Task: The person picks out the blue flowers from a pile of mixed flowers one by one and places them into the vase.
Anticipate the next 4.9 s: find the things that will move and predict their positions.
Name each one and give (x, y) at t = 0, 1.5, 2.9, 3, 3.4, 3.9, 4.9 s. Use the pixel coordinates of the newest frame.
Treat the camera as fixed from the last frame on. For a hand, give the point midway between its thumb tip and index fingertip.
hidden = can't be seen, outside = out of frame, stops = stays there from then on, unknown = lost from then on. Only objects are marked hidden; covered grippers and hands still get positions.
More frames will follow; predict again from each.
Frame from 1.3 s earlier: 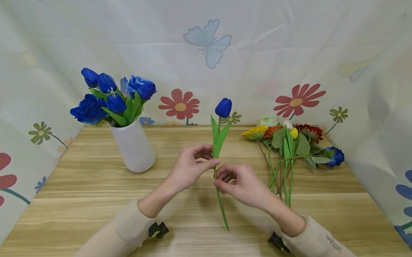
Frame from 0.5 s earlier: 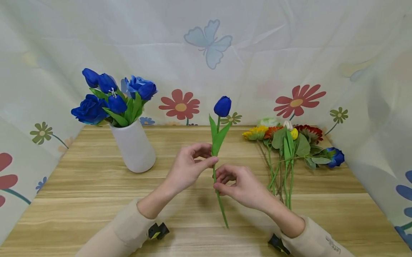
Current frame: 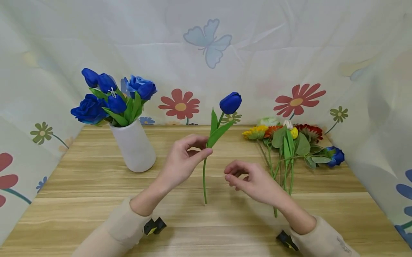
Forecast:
blue tulip with green stem: (230, 104) (257, 168) (247, 166) (245, 163) (235, 149) (229, 129) (226, 94)
blue rose with leafy stem: (333, 156) (333, 156) (329, 151) (326, 149) (318, 143) (316, 141) (317, 127)
left hand: (216, 146) (208, 143) (192, 134) (190, 133) (180, 127) (170, 120) (163, 107)
right hand: (227, 175) (290, 154) (298, 161) (298, 163) (299, 163) (308, 156) (311, 154)

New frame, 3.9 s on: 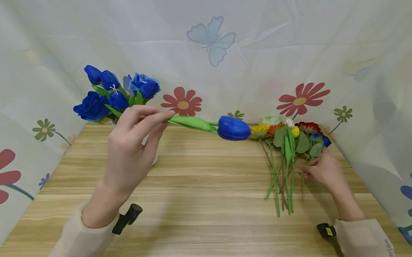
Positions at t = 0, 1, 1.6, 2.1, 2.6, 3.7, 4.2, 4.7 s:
blue tulip with green stem: (233, 128) (230, 93) (215, 84) (200, 87) (180, 86) (164, 86) (155, 85) (157, 87)
blue rose with leafy stem: (320, 141) (321, 127) (302, 113) (284, 113) (282, 111) (272, 114) stops
left hand: (173, 119) (166, 105) (163, 103) (156, 104) (148, 108) (145, 111) (141, 114) (142, 118)
right hand: (311, 156) (314, 154) (298, 148) (286, 149) (283, 149) (276, 152) stops

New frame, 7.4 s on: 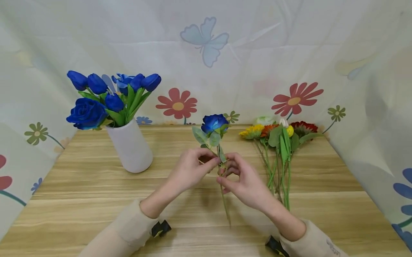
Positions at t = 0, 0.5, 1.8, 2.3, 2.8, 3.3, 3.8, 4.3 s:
blue rose with leafy stem: (215, 124) (216, 120) (212, 109) (225, 114) (239, 136) (236, 137) (231, 135) (211, 114)
left hand: (223, 160) (221, 157) (217, 146) (212, 146) (208, 148) (202, 144) (194, 138) (176, 123)
right hand: (221, 168) (222, 165) (215, 177) (223, 170) (228, 168) (233, 168) (237, 167) (238, 167)

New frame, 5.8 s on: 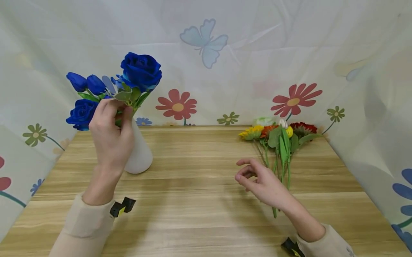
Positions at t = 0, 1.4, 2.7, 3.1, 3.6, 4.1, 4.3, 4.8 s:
blue rose with leafy stem: (140, 72) (107, 74) (127, 97) (117, 101) (119, 106) (106, 99) (106, 98) (91, 89)
left hand: (135, 105) (120, 105) (121, 108) (116, 118) (113, 126) (110, 124) (110, 122) (110, 109)

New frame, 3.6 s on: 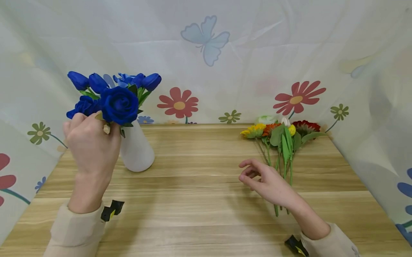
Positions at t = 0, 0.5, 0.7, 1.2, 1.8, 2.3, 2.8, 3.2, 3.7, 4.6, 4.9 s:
blue rose with leafy stem: (120, 105) (107, 98) (106, 97) (92, 88) (99, 91) (79, 67) (86, 58) (149, 81) (151, 75) (122, 76) (123, 85)
left hand: (114, 124) (111, 123) (110, 121) (110, 108) (110, 116) (101, 91) (105, 84) (143, 93) (147, 89) (130, 98) (133, 105)

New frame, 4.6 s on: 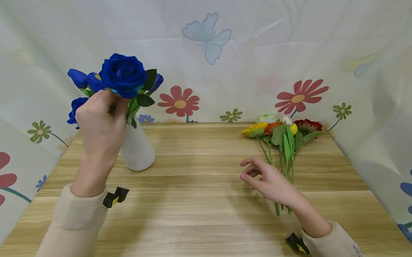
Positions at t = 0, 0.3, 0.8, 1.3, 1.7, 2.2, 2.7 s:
blue rose with leafy stem: (123, 75) (124, 84) (127, 96) (125, 96) (128, 96) (123, 101) (127, 104)
left hand: (131, 98) (134, 104) (130, 119) (127, 103) (140, 99) (133, 103) (136, 109)

